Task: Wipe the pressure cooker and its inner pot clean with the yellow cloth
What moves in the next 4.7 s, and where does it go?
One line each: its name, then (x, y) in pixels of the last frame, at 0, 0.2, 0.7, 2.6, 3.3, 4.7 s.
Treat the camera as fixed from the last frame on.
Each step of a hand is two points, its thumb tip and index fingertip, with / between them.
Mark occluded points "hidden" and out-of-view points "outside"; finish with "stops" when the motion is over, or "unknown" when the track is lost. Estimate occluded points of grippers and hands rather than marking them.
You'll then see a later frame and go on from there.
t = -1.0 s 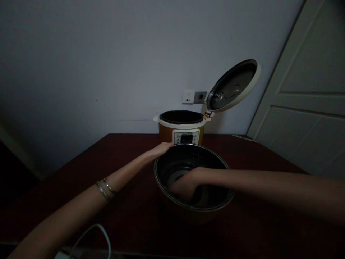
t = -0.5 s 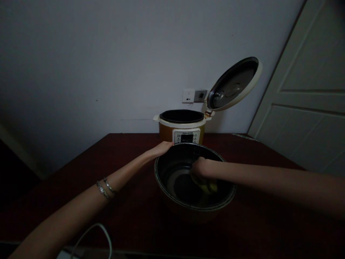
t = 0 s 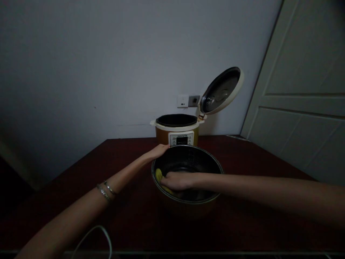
yellow cloth: (163, 181) (168, 186) (201, 171) hidden hidden (195, 154)
right hand: (160, 183)/(165, 193) (166, 186)/(170, 194) (204, 168)/(200, 168) unknown

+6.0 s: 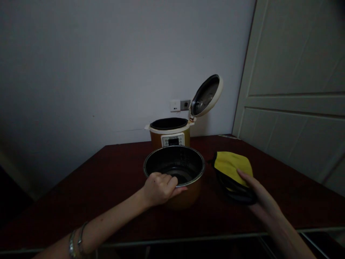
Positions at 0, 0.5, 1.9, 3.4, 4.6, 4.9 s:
gold inner pot: (175, 176) (179, 176) (180, 178) (167, 186) (168, 181) (165, 181)
yellow cloth: (233, 173) (229, 161) (174, 172) (168, 174) (200, 163) (179, 170)
left hand: (185, 189)/(171, 188) (170, 149)/(157, 161) (161, 150)/(152, 162) (150, 157)/(141, 171) (140, 159)/(131, 173) (139, 159)/(131, 173)
right hand: (234, 173)/(230, 171) (228, 163)/(228, 155) (160, 190)/(158, 166) (172, 197)/(161, 175) (200, 175)/(195, 154) (178, 193)/(169, 167)

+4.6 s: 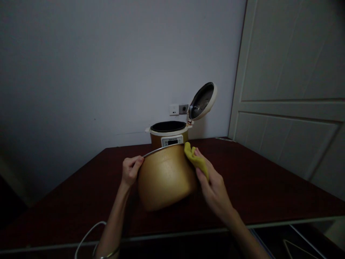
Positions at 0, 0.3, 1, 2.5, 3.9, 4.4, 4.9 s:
yellow cloth: (196, 160) (178, 165) (173, 174) (173, 158) (175, 156) (206, 154) hidden
left hand: (143, 157)/(134, 170) (142, 158)/(135, 170) (159, 152)/(149, 165) (142, 155)/(142, 165) unknown
right hand: (197, 170)/(192, 152) (178, 186)/(170, 163) (169, 191)/(163, 169) (172, 171)/(164, 155) (178, 170)/(165, 155) (208, 161)/(200, 160) (204, 173)/(194, 171)

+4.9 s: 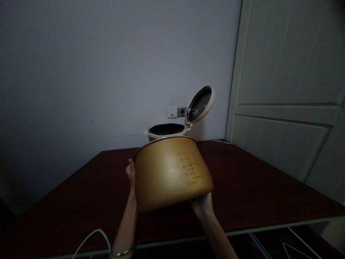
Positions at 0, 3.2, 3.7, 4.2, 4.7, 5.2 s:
gold inner pot: hidden (171, 178) (171, 182) (171, 197) (179, 190) (178, 190)
yellow cloth: hidden (200, 152) (201, 155) (213, 172) (213, 195) (197, 202)
right hand: (203, 176)/(194, 174) (201, 154)/(197, 156) (203, 150)/(197, 139) (202, 140)/(201, 156) (199, 150)/(210, 171) (187, 157)/(192, 175)

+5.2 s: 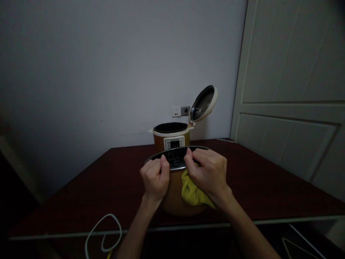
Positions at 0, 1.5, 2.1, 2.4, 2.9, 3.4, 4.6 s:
gold inner pot: (179, 180) (177, 168) (174, 170) (174, 176) (176, 176) (178, 181) (177, 177)
yellow cloth: (195, 191) (197, 157) (202, 148) (208, 157) (207, 152) (213, 168) (173, 166)
left hand: (165, 159)/(165, 176) (144, 145)/(144, 163) (136, 146)/(137, 160) (137, 148)/(137, 162) (140, 148)/(139, 164) (137, 148)/(143, 164) (147, 151)/(144, 170)
right hand: (188, 152)/(192, 168) (200, 172)/(196, 162) (201, 150)/(197, 152) (209, 146)/(200, 147) (208, 146)/(199, 134) (203, 139)/(208, 154) (164, 167)/(178, 174)

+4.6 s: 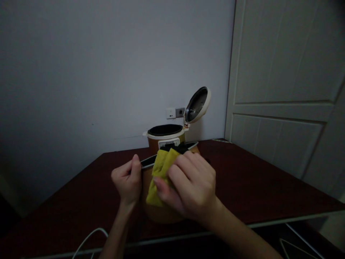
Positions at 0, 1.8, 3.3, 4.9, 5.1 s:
gold inner pot: (170, 183) (164, 180) (168, 183) (174, 195) (173, 195)
yellow cloth: (163, 174) (196, 145) (196, 149) hidden hidden
left hand: (137, 157)/(135, 178) (109, 164)/(115, 172) (123, 162)/(128, 177) (128, 162)/(131, 181) (126, 160)/(129, 181)
right hand: (153, 177)/(170, 182) (204, 150)/(194, 146) (196, 154)/(189, 155) (195, 172)/(195, 170) (199, 154)/(196, 152)

